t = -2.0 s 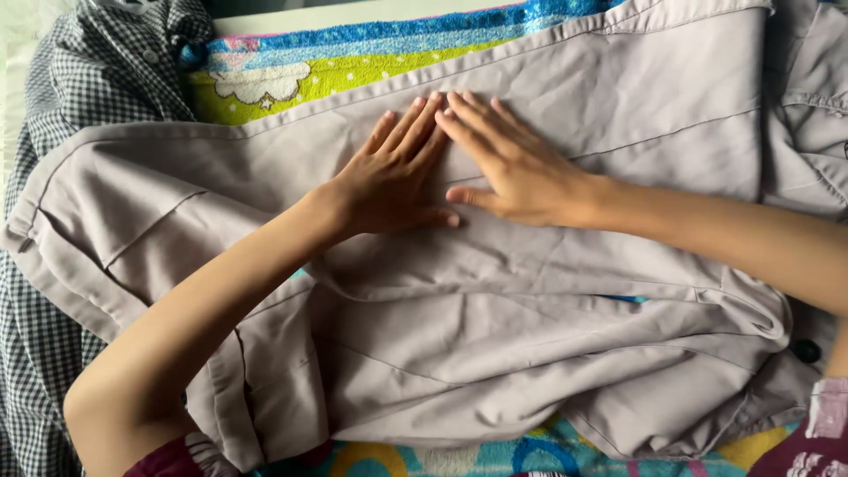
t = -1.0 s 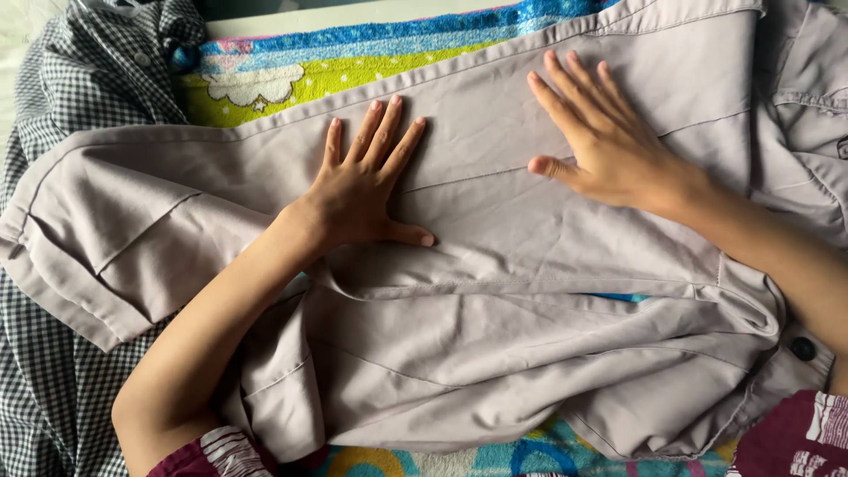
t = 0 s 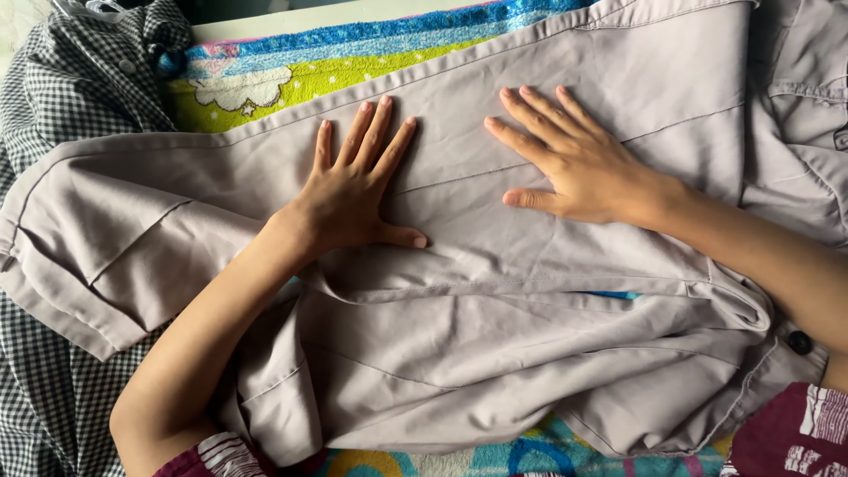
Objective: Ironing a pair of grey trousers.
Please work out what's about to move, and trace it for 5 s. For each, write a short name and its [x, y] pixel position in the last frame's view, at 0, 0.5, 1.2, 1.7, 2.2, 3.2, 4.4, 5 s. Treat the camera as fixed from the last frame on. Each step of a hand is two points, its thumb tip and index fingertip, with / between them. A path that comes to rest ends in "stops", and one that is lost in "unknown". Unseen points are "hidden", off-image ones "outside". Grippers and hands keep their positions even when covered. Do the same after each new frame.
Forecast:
dark grey electric iron: hidden hidden hidden outside outside [495, 189] [464, 126] [475, 121]
left hand: [423, 247]/[407, 120] [421, 250]/[406, 120] [418, 251]/[406, 118] [418, 249]/[406, 116] [364, 255]/[329, 140] [341, 299]/[257, 189] [343, 302]/[250, 193] [342, 301]/[250, 193]
right hand: [505, 204]/[490, 120] [505, 205]/[489, 121] [663, 169]/[709, 86] unknown

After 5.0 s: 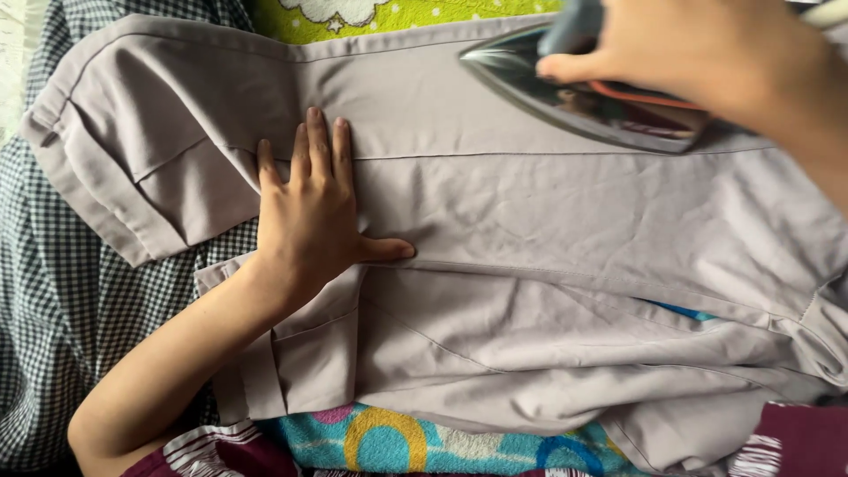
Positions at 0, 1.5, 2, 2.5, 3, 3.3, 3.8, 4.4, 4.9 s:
dark grey electric iron: [612, 77] [515, 142] [648, 230] [477, 153] [640, 188] [538, 101] [582, 76] [684, 220] [678, 214]
left hand: [408, 254]/[334, 120] [404, 265]/[316, 128] [401, 263]/[316, 125] [342, 238]/[294, 142] [425, 227]/[434, 187] [473, 273]/[509, 223] [473, 273]/[507, 219] [453, 226]/[457, 202] [452, 229]/[450, 200]
right hand: [544, 75]/[590, 56] [430, 163]/[482, 110] [588, 251]/[651, 213] [394, 181]/[433, 133] [593, 203]/[659, 154] [446, 113]/[495, 57] [515, 78]/[532, 73] [618, 255]/[671, 206] [616, 256]/[665, 205]

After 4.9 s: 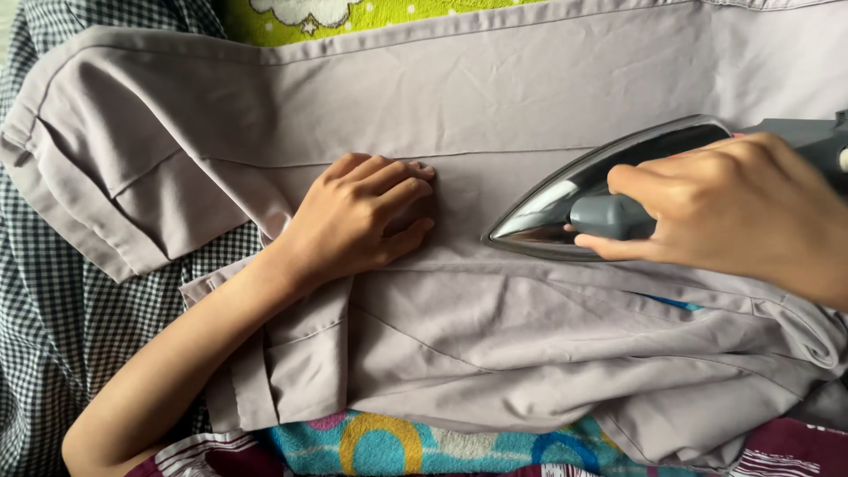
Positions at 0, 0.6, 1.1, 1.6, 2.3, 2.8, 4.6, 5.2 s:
dark grey electric iron: [649, 199] [620, 218] [459, 112] [495, 91] [538, 68] [538, 77] [617, 149] [526, 87]
left hand: [427, 226]/[424, 197] [384, 173]/[366, 173] [418, 230]/[402, 222] [415, 229]/[404, 217] [415, 228]/[402, 219] [412, 230]/[400, 219] [363, 176]/[342, 136] [364, 166]/[296, 106]
right hand: [592, 244]/[637, 190] [543, 248]/[608, 201] [373, 137]/[417, 78] [408, 94]/[456, 34] [469, 75]/[522, 45] [463, 84]/[511, 25] [594, 166]/[610, 160] [457, 81]/[510, 20]

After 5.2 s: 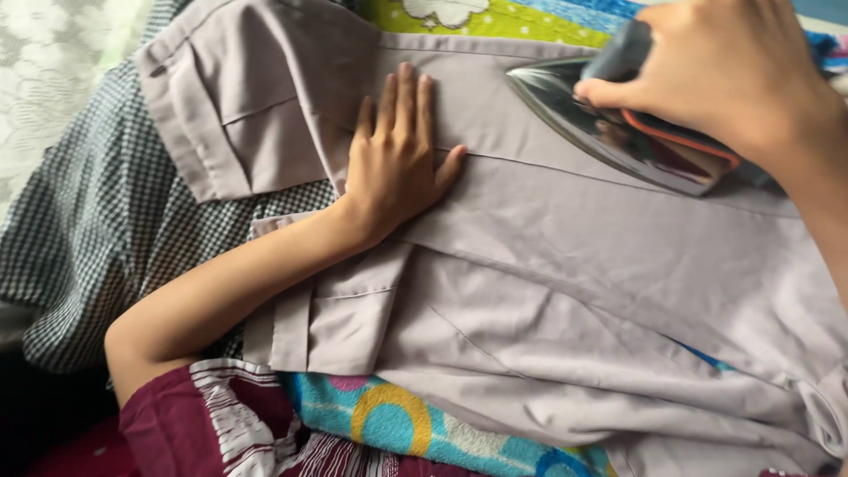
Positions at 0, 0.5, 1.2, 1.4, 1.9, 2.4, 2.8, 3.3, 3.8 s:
dark grey electric iron: [649, 117] [548, 76] [734, 261] [769, 211] [775, 218] [684, 126] [592, 89] [762, 130] [512, 63]
left hand: [462, 148]/[422, 76] [459, 155]/[474, 129] [462, 145]/[461, 138] [461, 142]/[460, 138] [464, 147]/[455, 143] [464, 145]/[428, 168] [460, 147]/[426, 167] [466, 149]/[431, 166] [474, 154]/[439, 165]
right hand: [584, 94]/[654, 52] [477, 59]/[519, 16] [637, 290]/[703, 259] [657, 223]/[738, 184] [645, 242]/[712, 207] [569, 120]/[643, 84] [512, 70]/[554, 32] [649, 124]/[713, 77] [441, 46]/outside

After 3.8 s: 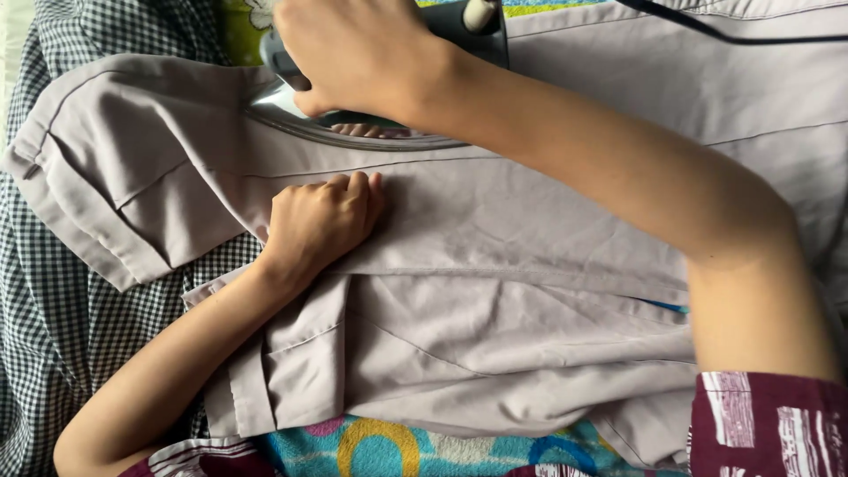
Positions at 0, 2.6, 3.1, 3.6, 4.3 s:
grey trousers: [517, 249] [546, 236] [546, 220] [546, 205] [552, 206]
dark grey electric iron: [378, 90] hidden outside stops
left hand: [379, 181]/[350, 202] [399, 82]/[379, 60] unknown
right hand: [308, 94]/[322, 44] outside unknown

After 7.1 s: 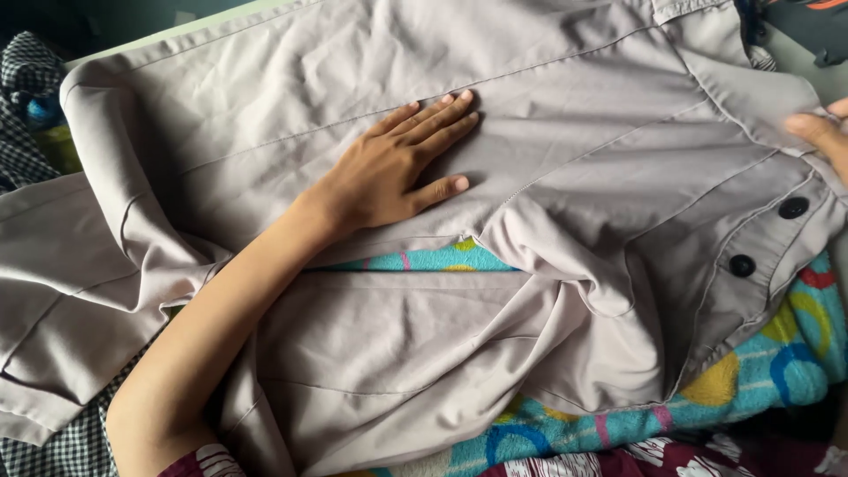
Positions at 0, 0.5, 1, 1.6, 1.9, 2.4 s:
left hand: [466, 183]/[474, 109] [455, 169]/[467, 100] [445, 154]/[467, 103] [443, 149]/[472, 109] [447, 155]/[477, 111] [454, 204]/[467, 113]
right hand: [791, 122]/[816, 125] [782, 280]/[806, 279] outside [819, 283]/[790, 253] [804, 280]/[788, 261] [689, 230]/[731, 159]

